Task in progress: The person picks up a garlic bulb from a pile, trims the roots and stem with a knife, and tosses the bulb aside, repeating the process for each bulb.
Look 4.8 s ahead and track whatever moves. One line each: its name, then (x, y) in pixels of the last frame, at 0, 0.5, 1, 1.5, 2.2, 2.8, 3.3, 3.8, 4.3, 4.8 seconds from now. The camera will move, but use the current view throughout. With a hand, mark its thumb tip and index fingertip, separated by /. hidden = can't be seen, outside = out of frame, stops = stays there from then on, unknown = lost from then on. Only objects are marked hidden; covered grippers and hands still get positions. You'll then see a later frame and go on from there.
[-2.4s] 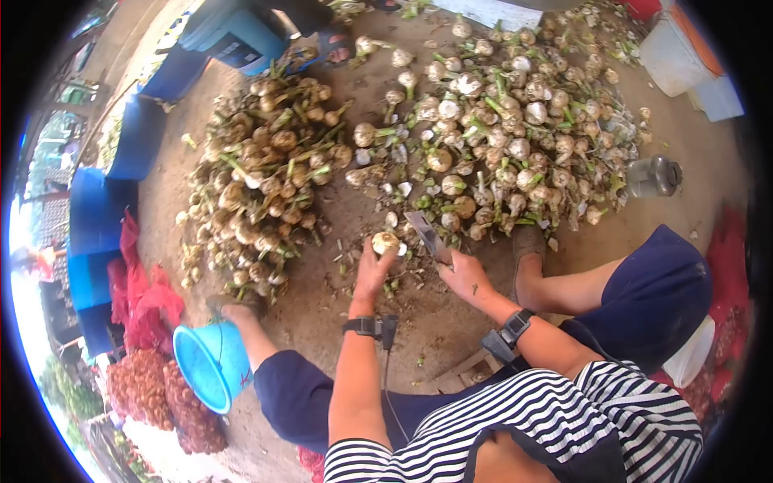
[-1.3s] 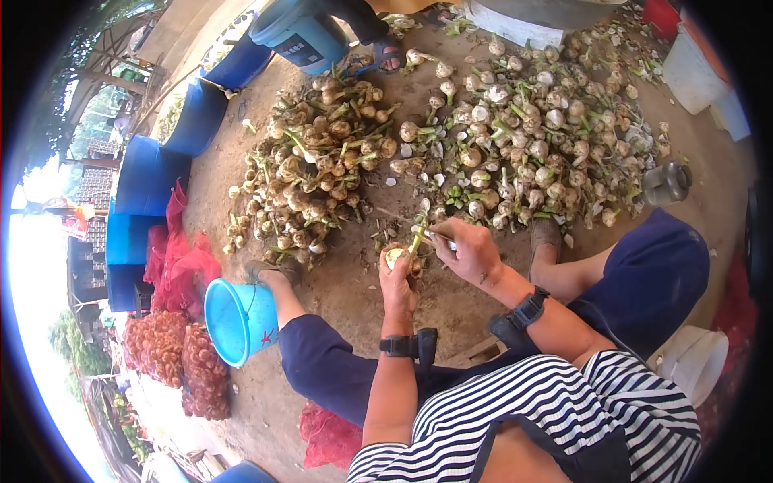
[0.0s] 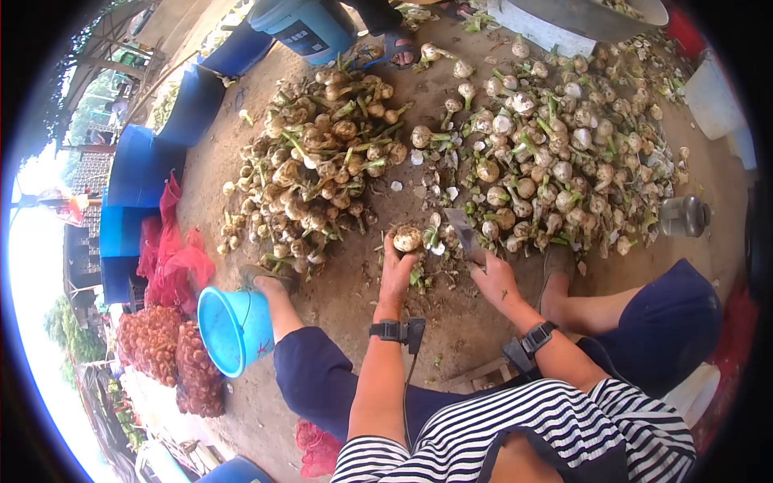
broad-bladed knife: (466, 237) (406, 320) (468, 278) (473, 277) (472, 261) (424, 273) (427, 312) (443, 272) (474, 283) (469, 261)
garlic bulb: (407, 239) (401, 313) (412, 330) (411, 276) hidden hidden hidden hidden hidden hidden
garlic bulb: hidden hidden hidden hidden (357, 204) (415, 280) (421, 308) (402, 309) (468, 246) hidden
left hand: (417, 252)/(404, 227) (416, 319)/(414, 312) (430, 349)/(412, 309) (427, 281)/(419, 256) (373, 201)/(352, 209) (426, 285)/(421, 272) (437, 325)/(435, 314) (416, 318)/(399, 296) (479, 271)/(455, 225) (326, 224)/(304, 222)
right hand: (472, 266)/(477, 255) (436, 326)/(433, 315) (476, 289)/(479, 283) (476, 295)/(483, 290) (473, 284)/(477, 281) (449, 290)/(450, 283) (452, 315)/(452, 307) (460, 292)/(463, 284) (475, 291)/(480, 286) (472, 283)/(477, 278)

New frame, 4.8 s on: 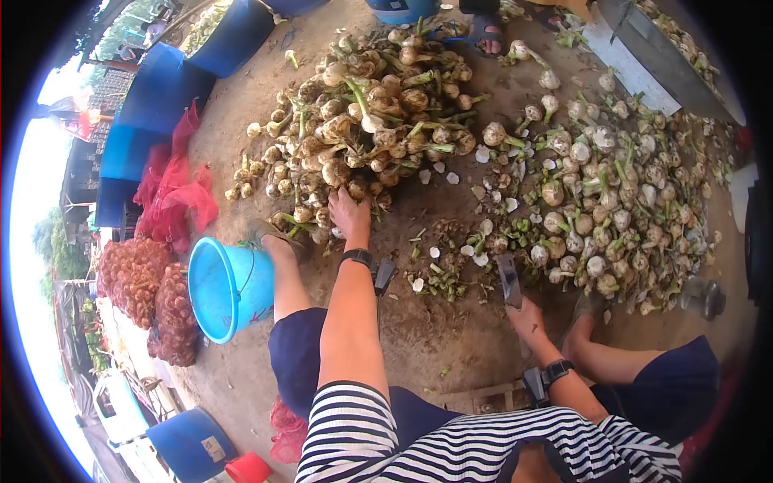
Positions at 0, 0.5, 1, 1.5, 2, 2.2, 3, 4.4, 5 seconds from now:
broad-bladed knife: (510, 281) (484, 291) (524, 311) (505, 319) (503, 286) (504, 286) (474, 319) (515, 277) (513, 270)
garlic bulb: (356, 191) (452, 293) (502, 377) (453, 332) hidden hidden hidden hidden hidden
garlic bulb: hidden hidden hidden hidden hidden (360, 186) (467, 312) hidden hidden
garlic bulb: hidden hidden hidden hidden hidden hidden (379, 179) (379, 179) (425, 236)
left hand: (368, 199)/(341, 191) (461, 302)/(456, 284) (510, 395)/(507, 355) (454, 327)/(449, 309) (505, 234)/(479, 189) (389, 200)/(368, 180) (480, 323)/(470, 305) (428, 186)/(386, 186) (431, 250)/(420, 224)
right hand: (509, 305)/(512, 300) (495, 319)/(500, 311) (521, 318)/(526, 312) (514, 344)/(521, 333) (506, 313)/(513, 312) (507, 311)/(512, 307) (497, 336)/(500, 326) (513, 303)/(515, 300) (511, 299)/(515, 291)

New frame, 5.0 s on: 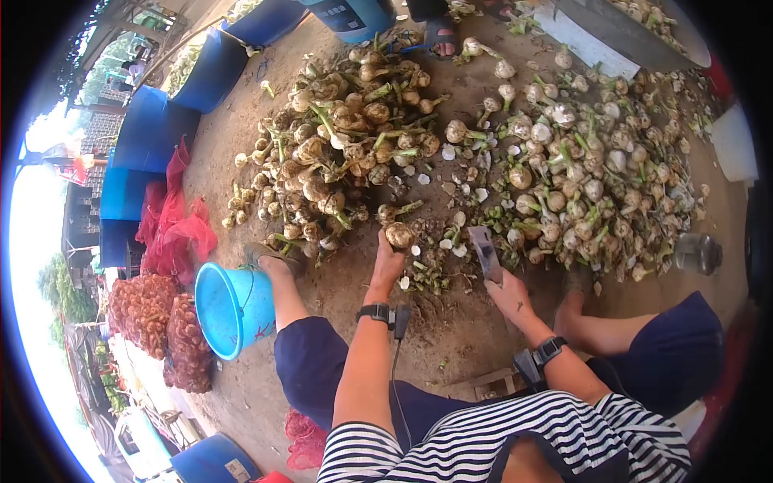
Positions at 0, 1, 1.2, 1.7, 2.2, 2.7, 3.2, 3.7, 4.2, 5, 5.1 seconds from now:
broad-bladed knife: (487, 255) (494, 285) (467, 289) (492, 285) (497, 259) (480, 275) (446, 310) (469, 277) (497, 286) (484, 258) (479, 255)
garlic bulb: (400, 235) (441, 332) (424, 325) (589, 192) hidden hidden hidden hidden hidden hidden hidden
garlic bulb: (386, 214) (386, 214) (386, 214) (386, 214) (391, 202) (448, 271) (449, 333) (429, 325) (503, 275) hidden hidden
garlic bulb: hidden hidden hidden hidden hidden hidden hidden hidden hidden (357, 216) (378, 232)
left hand: (407, 247)/(394, 225) (459, 356)/(436, 309) (429, 327)/(418, 303) (538, 232)/(490, 178) (406, 199)/(383, 203) (460, 279)/(447, 259) (467, 340)/(461, 319) (436, 319)/(416, 294) (522, 297)/(488, 227) (364, 229)/(346, 216) (386, 247)/(370, 229)
right hand: (489, 282)/(493, 274) (499, 299)/(505, 295) (487, 317)/(491, 306) (492, 299)/(499, 294) (499, 282)/(505, 282) (489, 288)/(491, 280) (482, 312)/(485, 304) (489, 302)/(494, 295) (496, 299)/(501, 294) (485, 282)/(490, 278) (481, 282)/(486, 276)

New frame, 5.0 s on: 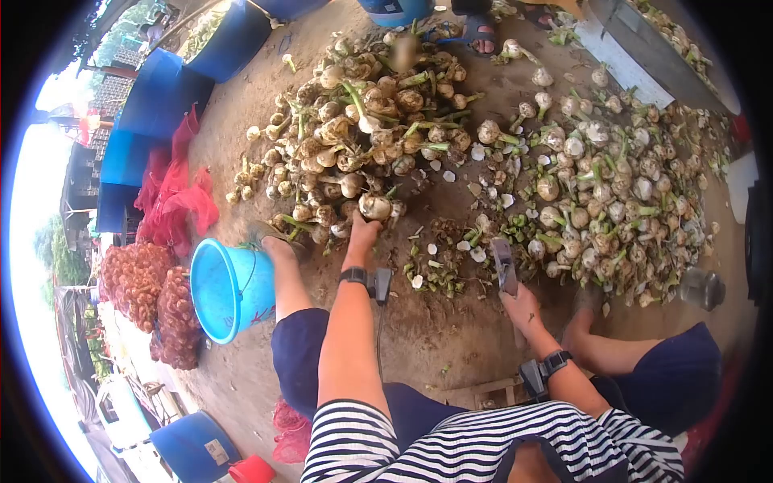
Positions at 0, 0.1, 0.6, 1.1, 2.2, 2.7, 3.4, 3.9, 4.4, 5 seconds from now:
broad-bladed knife: (505, 267) (502, 263) (462, 328) (464, 344) (517, 304) (516, 268) (496, 279) (524, 298) (509, 305) (508, 272)
garlic bulb: (376, 206) (399, 227) (457, 316) (462, 339) (458, 351) hidden hidden hidden hidden hidden
garlic bulb: hidden hidden hidden hidden hidden (426, 186) (473, 281) (496, 374) (440, 328) hidden
left hand: (382, 221)/(363, 205) (408, 243)/(390, 222) (474, 335)/(460, 309) (472, 366)/(464, 330) (432, 339)/(447, 320) (445, 200)/(412, 175) (486, 290)/(477, 273) (506, 396)/(503, 351) (454, 328)/(438, 309) (514, 206)/(477, 174)
right hand: (503, 292)/(508, 287) (502, 292)/(506, 286) (492, 338)/(497, 332) (498, 350)/(503, 345) (512, 321)/(520, 316) (513, 297)/(514, 293) (509, 303)/(516, 297) (524, 311)/(528, 305) (525, 337)/(529, 326) (506, 301)/(508, 301)

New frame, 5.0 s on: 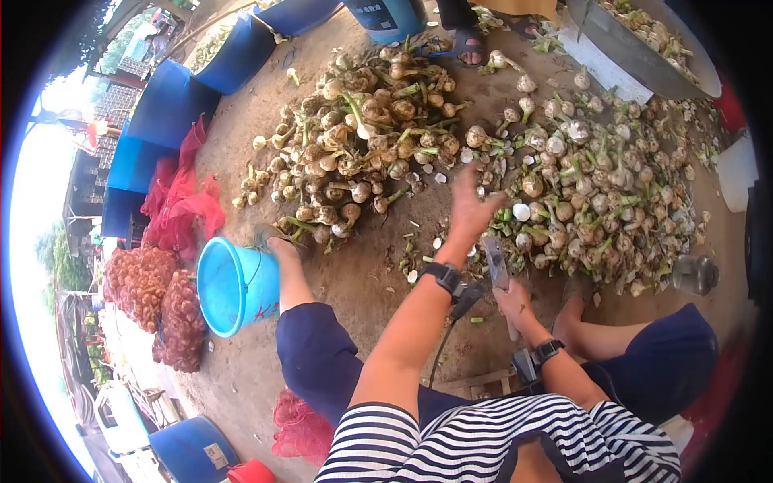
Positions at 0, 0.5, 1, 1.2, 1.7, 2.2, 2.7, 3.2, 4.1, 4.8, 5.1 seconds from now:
broad-bladed knife: (496, 263) (500, 262) (471, 269) (442, 310) (501, 282) (501, 277) (497, 266) (495, 263) (483, 262) (487, 247) (445, 292)
garlic bulb: (380, 204) (400, 197) (445, 278) (443, 300) (449, 327) (489, 261) hidden hidden hidden hidden hidden
garlic bulb: hidden hidden hidden hidden hidden hidden hidden (366, 195) (366, 191) (427, 233) (441, 281)
left hand: (494, 195)/(461, 170) (408, 196)/(388, 198) (458, 284)/(448, 266) (456, 311)/(451, 299) (459, 340)/(446, 304) (510, 282)/(484, 230) (395, 189)/(378, 169) (406, 215)/(403, 210) (364, 206)/(366, 191) (432, 237)/(424, 226) (452, 292)/(448, 279)
right hand: (495, 290)/(498, 291) (496, 283)/(500, 281) (487, 291)/(490, 280) (475, 318)/(478, 312) (506, 297)/(510, 290) (501, 297)/(507, 293) (497, 290)/(499, 288) (491, 286)/(496, 286) (481, 286)/(486, 283) (485, 274)/(493, 268) (472, 305)/(474, 296)

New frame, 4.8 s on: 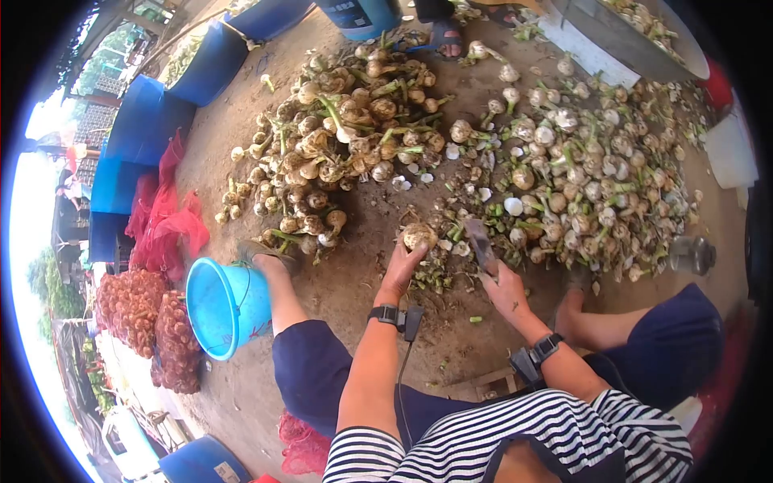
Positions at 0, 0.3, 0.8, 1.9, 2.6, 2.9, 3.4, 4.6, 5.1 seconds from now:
broad-bladed knife: (482, 248) (443, 301) (515, 263) (479, 263) (481, 255) (444, 298) (463, 304) (505, 275) (493, 265)
garlic bulb: (418, 237) (438, 288) (483, 342) hidden hidden hidden hidden hidden hidden
garlic bulb: (383, 171) (383, 171) (383, 171) (383, 171) (396, 234) (436, 283) (447, 305) (439, 287) hidden
left hand: (425, 242)/(414, 230) (451, 300)/(445, 285) (495, 377)/(485, 322) (436, 179)/(404, 142) (406, 246)/(397, 228) (450, 298)/(443, 287) (469, 321)/(459, 305) (446, 288)/(441, 270) (361, 224)/(334, 220)
right hand: (482, 275)/(490, 268) (473, 311)/(475, 303) (517, 286)/(520, 280) (484, 291)/(488, 286) (482, 283)/(486, 278) (473, 311)/(476, 302) (486, 313)/(489, 306) (507, 288)/(513, 283) (492, 290)/(495, 290)

